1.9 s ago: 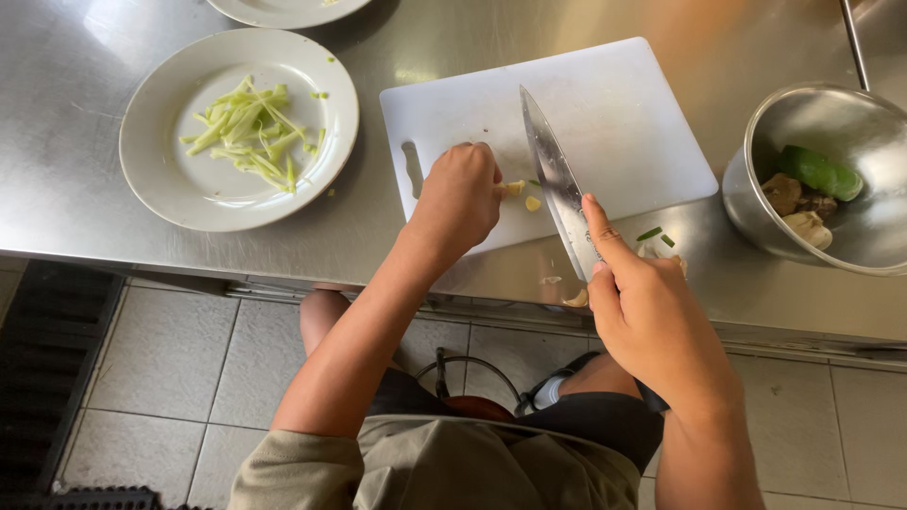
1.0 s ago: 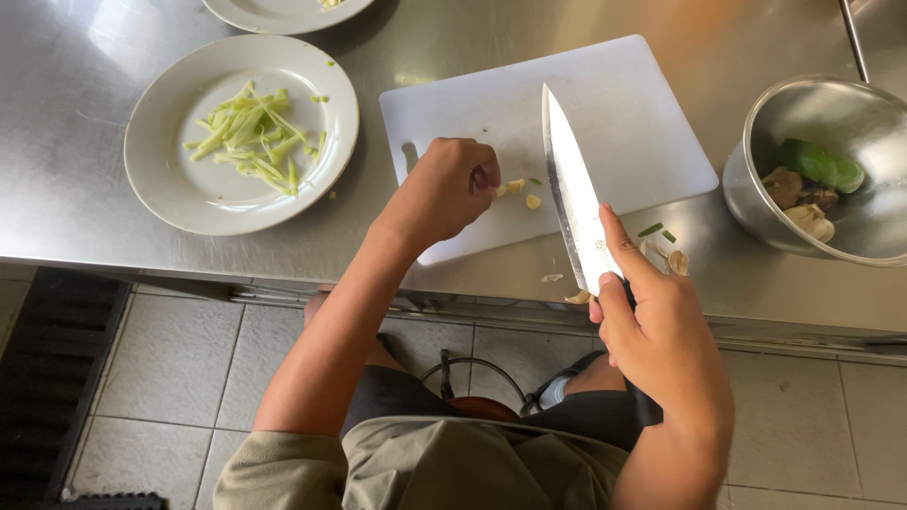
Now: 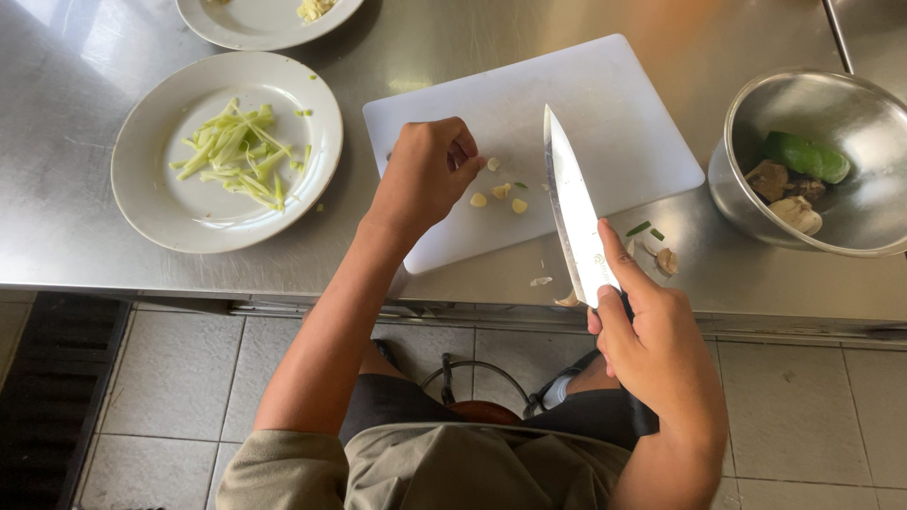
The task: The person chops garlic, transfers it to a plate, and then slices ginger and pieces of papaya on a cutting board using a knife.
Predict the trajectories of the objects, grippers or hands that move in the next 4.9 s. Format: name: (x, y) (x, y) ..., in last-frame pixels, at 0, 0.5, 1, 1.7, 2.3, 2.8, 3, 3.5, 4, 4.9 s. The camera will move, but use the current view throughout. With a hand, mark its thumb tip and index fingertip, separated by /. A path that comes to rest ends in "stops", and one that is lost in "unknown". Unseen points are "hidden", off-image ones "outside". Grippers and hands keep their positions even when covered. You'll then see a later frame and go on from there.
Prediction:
chef's knife with black handle: (581, 241) (556, 245) (578, 243) (575, 248) (524, 255) (506, 241) (504, 236) (494, 223) (498, 231) (486, 214)
garlic pieces: (499, 191) (493, 196) (496, 184) (503, 194) (476, 208) (489, 174) stops
left hand: (480, 162)/(470, 158) (480, 212)/(475, 199) (479, 178)/(490, 167) (494, 210)/(506, 197) (471, 217)/(468, 191) (475, 212)/(467, 211) (478, 209)/(471, 211) stops
right hand: (598, 296)/(594, 227) (580, 296)/(573, 222) (597, 298)/(597, 234) (599, 303)/(594, 235) (557, 318)/(542, 239) (539, 327)/(527, 241) (534, 321)/(527, 241) (520, 309)/(513, 226) (532, 316)/(517, 234) (514, 285)/(503, 214)

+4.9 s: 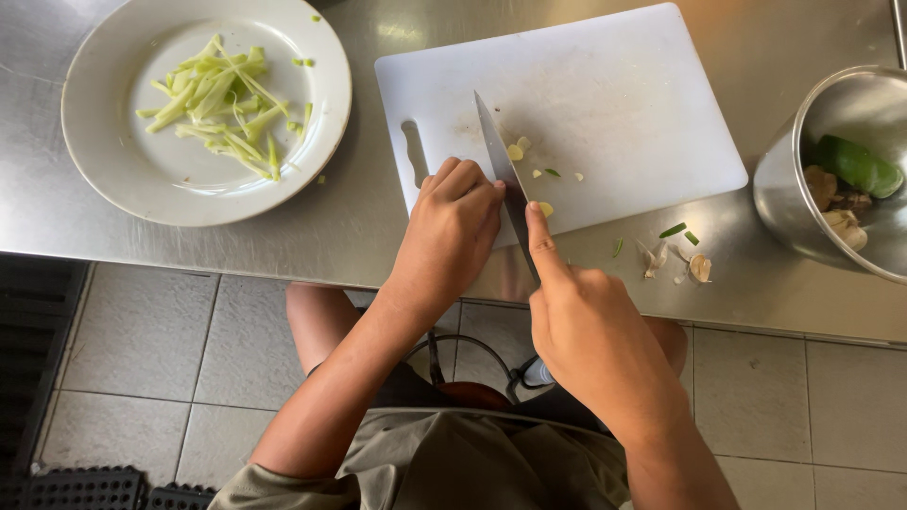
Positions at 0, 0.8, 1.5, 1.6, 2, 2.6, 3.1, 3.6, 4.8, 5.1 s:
chef's knife with black handle: (516, 205) (525, 220) (514, 204) (516, 210) (520, 218) (514, 209) (521, 216) (515, 207) (502, 192) (515, 212)
right hand: (540, 290)/(535, 207) (557, 321)/(548, 227) (539, 291)/(536, 207) (541, 298)/(540, 211) (547, 317)/(546, 228) (540, 298)/(537, 208) (548, 313)/(544, 223) (540, 297)/(538, 210) (522, 275)/(521, 187) (539, 302)/(537, 210)

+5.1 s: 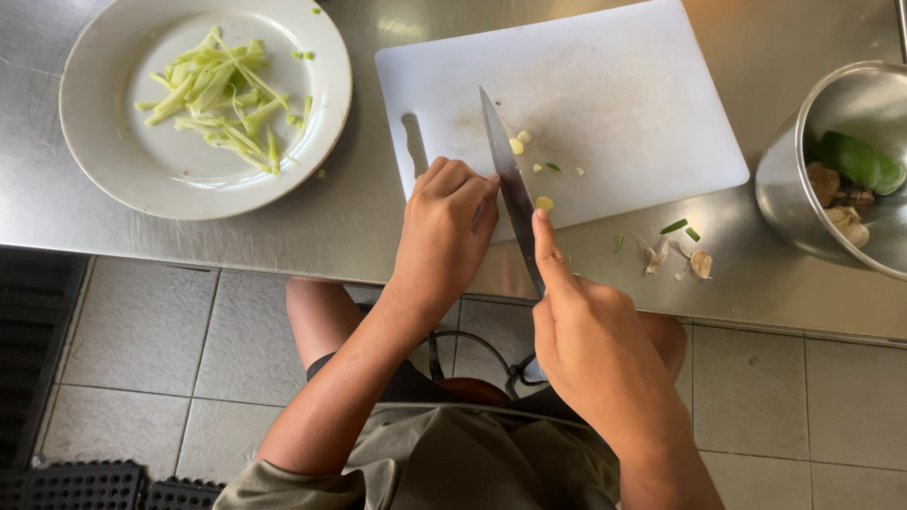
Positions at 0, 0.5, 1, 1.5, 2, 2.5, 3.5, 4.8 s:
chef's knife with black handle: (519, 208) (512, 206) (518, 211) (519, 211) (512, 209) (513, 209) (496, 175) (617, 208)
garlic pieces: (517, 146) (515, 149) (517, 148) (516, 144) (515, 148) (514, 148) (518, 148) (516, 200)
right hand: (542, 298)/(541, 207) (536, 282)/(530, 199) (541, 298)/(540, 210) (547, 290)/(540, 206) (536, 294)/(532, 201) (540, 299)/(537, 210) (519, 265)/(520, 180) (632, 272)/(638, 190)

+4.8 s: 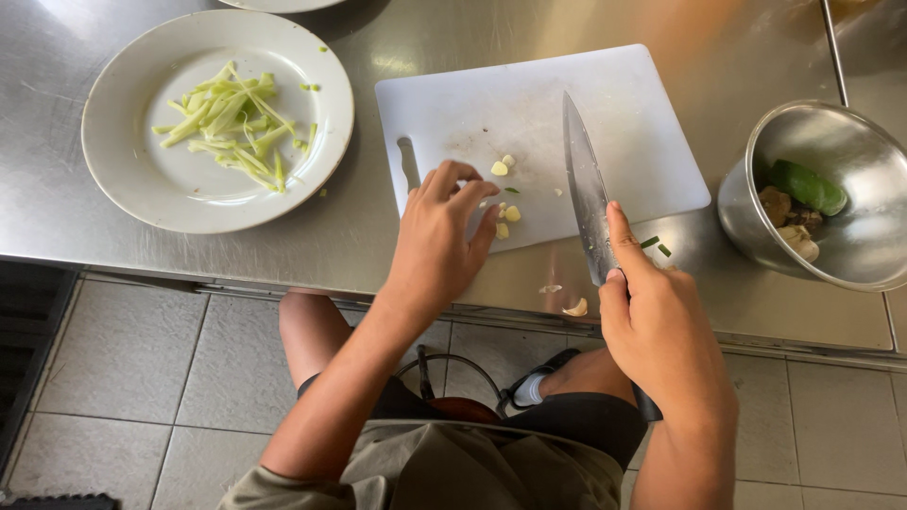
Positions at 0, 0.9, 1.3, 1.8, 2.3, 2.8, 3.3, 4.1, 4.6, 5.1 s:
chef's knife with black handle: (594, 220) (632, 248) (556, 226) (540, 193) (553, 241) (521, 226) (493, 181) (501, 208) (495, 194) (502, 195)
garlic pieces: (505, 215) (494, 221) (502, 217) (484, 218) (491, 210) (495, 201) (490, 195) (487, 200) stops
left hand: (495, 211)/(493, 191) (576, 133)/(577, 138) (472, 179)/(509, 164) (486, 245)/(485, 190) (483, 220)/(471, 206) (501, 226)/(496, 211) (493, 221)/(498, 216) (492, 220)/(489, 216) (488, 219)/(487, 212) (481, 226)/(480, 205)
right hand: (611, 276)/(611, 203) (648, 308)/(655, 236) (580, 293)/(571, 218) (568, 249)/(556, 181) (583, 302)/(568, 223) (548, 294)/(532, 215) (525, 264)/(514, 186) (534, 287)/(522, 209) (528, 265)/(514, 189) (536, 261)/(519, 188)

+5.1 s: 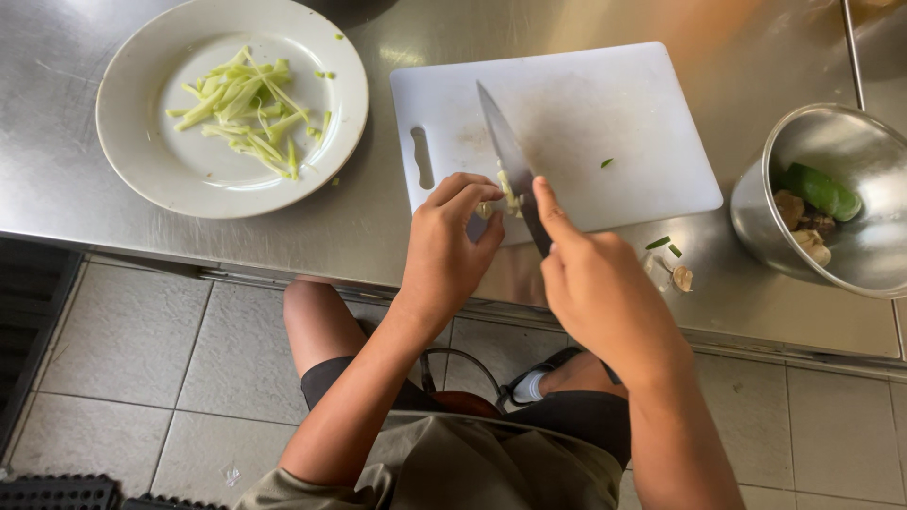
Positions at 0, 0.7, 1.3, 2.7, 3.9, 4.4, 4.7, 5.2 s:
chef's knife with black handle: (520, 186) (541, 206) (555, 207) (576, 206) (598, 270) (600, 280) (614, 298) (642, 274)
white plastic cutting board: (556, 144) (556, 144) (556, 144) (556, 144) (556, 144) (552, 147) (546, 148) (495, 143)
garlic pieces: (506, 195) (504, 200) (511, 190) (487, 204) (487, 204) (487, 204) (479, 198) (450, 204)
left hand: (497, 216)/(498, 195) (487, 201)/(487, 187) (532, 205)/(530, 179) (492, 174)/(494, 149) (407, 161)/(403, 162) (400, 159)/(400, 144) (399, 131)/(386, 148) (343, 122)/(360, 139)
right hand: (551, 252)/(537, 179) (568, 265)/(561, 189) (577, 273)/(573, 199) (600, 267)/(595, 193) (615, 335)/(623, 263) (614, 344)/(623, 273) (627, 361)/(640, 290) (662, 339)/(666, 259)

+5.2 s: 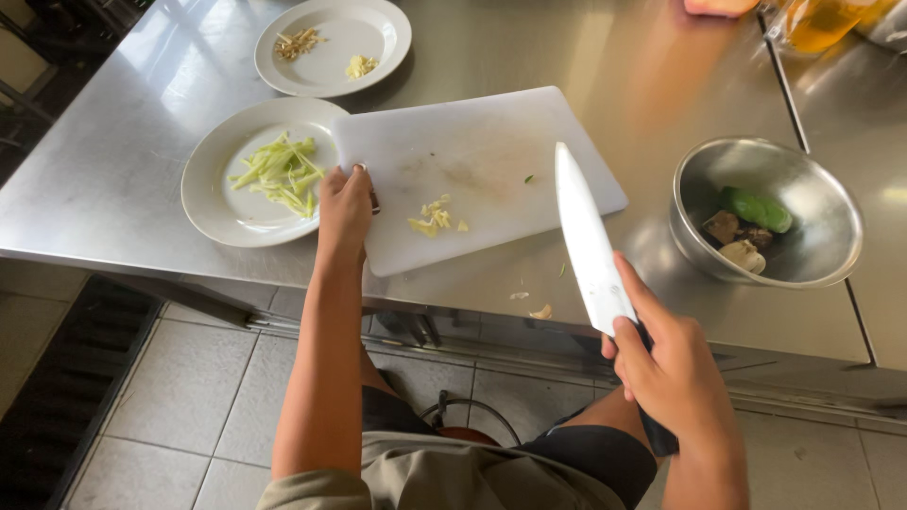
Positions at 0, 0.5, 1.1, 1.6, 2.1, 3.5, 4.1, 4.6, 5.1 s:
chef's knife with black handle: (595, 269) (576, 233) (537, 200) (363, 104) (322, 66) (369, 39) (389, 54) (425, 76) (419, 48)
white plastic cutting board: (478, 177) (375, 146) (308, 96) (276, 17) (289, 7) outside outside outside outside
garlic pieces: (435, 218) (373, 200) (326, 156) (289, 56) hidden (348, 49) (358, 58) stops
left hand: (362, 167)/(375, 180) (286, 151)/(306, 148) (229, 121)/(252, 124) (191, 20)/(217, 28) outside/(224, 12) outside outside outside outside
right hand: (616, 324)/(614, 257) (592, 271)/(591, 218) (561, 246)/(555, 186) (410, 134)/(370, 80) (358, 83)/(313, 32) (398, 41)/(366, 15) (420, 57)/(394, 31) (437, 69)/(411, 48) (448, 62)/(426, 20)

